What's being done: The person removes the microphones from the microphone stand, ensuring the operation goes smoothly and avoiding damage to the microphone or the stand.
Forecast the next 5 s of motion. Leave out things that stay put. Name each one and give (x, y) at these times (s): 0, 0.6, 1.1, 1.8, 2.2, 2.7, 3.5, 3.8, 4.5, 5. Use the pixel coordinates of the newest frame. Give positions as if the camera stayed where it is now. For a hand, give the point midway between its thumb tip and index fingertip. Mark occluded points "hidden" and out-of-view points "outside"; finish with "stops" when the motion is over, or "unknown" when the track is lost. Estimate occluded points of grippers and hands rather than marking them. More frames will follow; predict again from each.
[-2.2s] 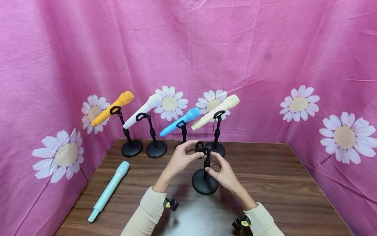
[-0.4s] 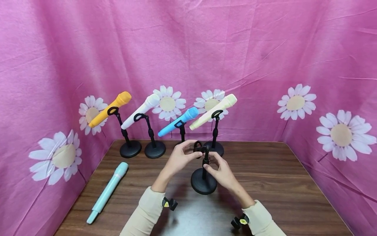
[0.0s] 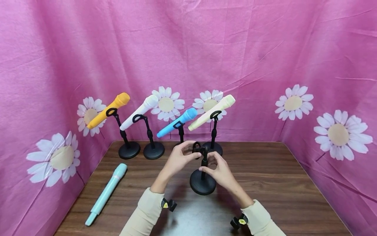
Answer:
left hand: (204, 150) (204, 150) (204, 149) (203, 152) (202, 156) stops

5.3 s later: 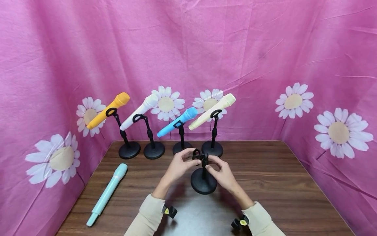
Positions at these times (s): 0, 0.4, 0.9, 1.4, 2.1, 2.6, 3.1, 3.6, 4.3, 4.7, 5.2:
black microphone stand: (204, 174) (204, 175) (204, 174) (204, 174) (203, 175) (203, 174) (212, 171) (230, 164) (257, 151) (268, 146) (273, 144)
left hand: (203, 158) (204, 157) (203, 157) (203, 158) (202, 158) (203, 157) (209, 152) (209, 135) (214, 118) (217, 113) (218, 112)
right hand: (209, 162) (209, 165) (206, 164) (207, 163) (204, 167) (205, 169) (214, 164) (235, 156) (263, 144) (276, 138) (282, 137)

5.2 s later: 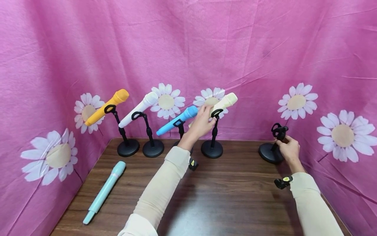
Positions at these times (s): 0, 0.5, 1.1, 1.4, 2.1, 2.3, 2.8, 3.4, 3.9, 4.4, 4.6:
black microphone stand: (214, 134) (214, 134) (214, 134) (214, 134) (215, 135) (216, 136) (217, 139) (216, 146) (211, 157) (206, 165) (205, 167)
cream microphone: (215, 109) (215, 109) (216, 109) (215, 109) (216, 110) (218, 110) (218, 113) (218, 119) (213, 128) (206, 138) (205, 140)
left hand: (219, 111) (219, 111) (217, 111) (217, 111) (216, 113) (217, 113) (218, 116) (218, 122) (211, 132) (204, 142) (203, 144)
right hand: (283, 138) (283, 139) (279, 138) (247, 135) (219, 132) (219, 133) (220, 137) (218, 144) (213, 154) (208, 163) (206, 165)

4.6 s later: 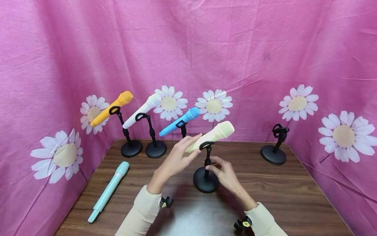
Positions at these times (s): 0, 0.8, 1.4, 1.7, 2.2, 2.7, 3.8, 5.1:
cream microphone: (207, 140) (206, 141) (207, 140) (207, 140) (205, 142) (202, 142) (198, 146) (198, 147)
left hand: (205, 144) (205, 145) (213, 144) (213, 144) (211, 145) (209, 145) (205, 149) (208, 139)

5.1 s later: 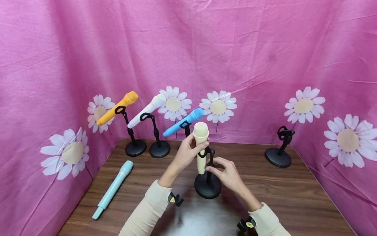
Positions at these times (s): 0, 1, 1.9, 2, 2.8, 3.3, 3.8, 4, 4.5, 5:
cream microphone: (201, 147) (202, 145) (202, 144) (202, 143) (201, 141) (202, 139) (202, 137) (202, 136) (202, 133) (202, 129)
left hand: (212, 140) (212, 138) (212, 136) (211, 135) (212, 132) (213, 129) (213, 126) (213, 124) (214, 120) (214, 117)

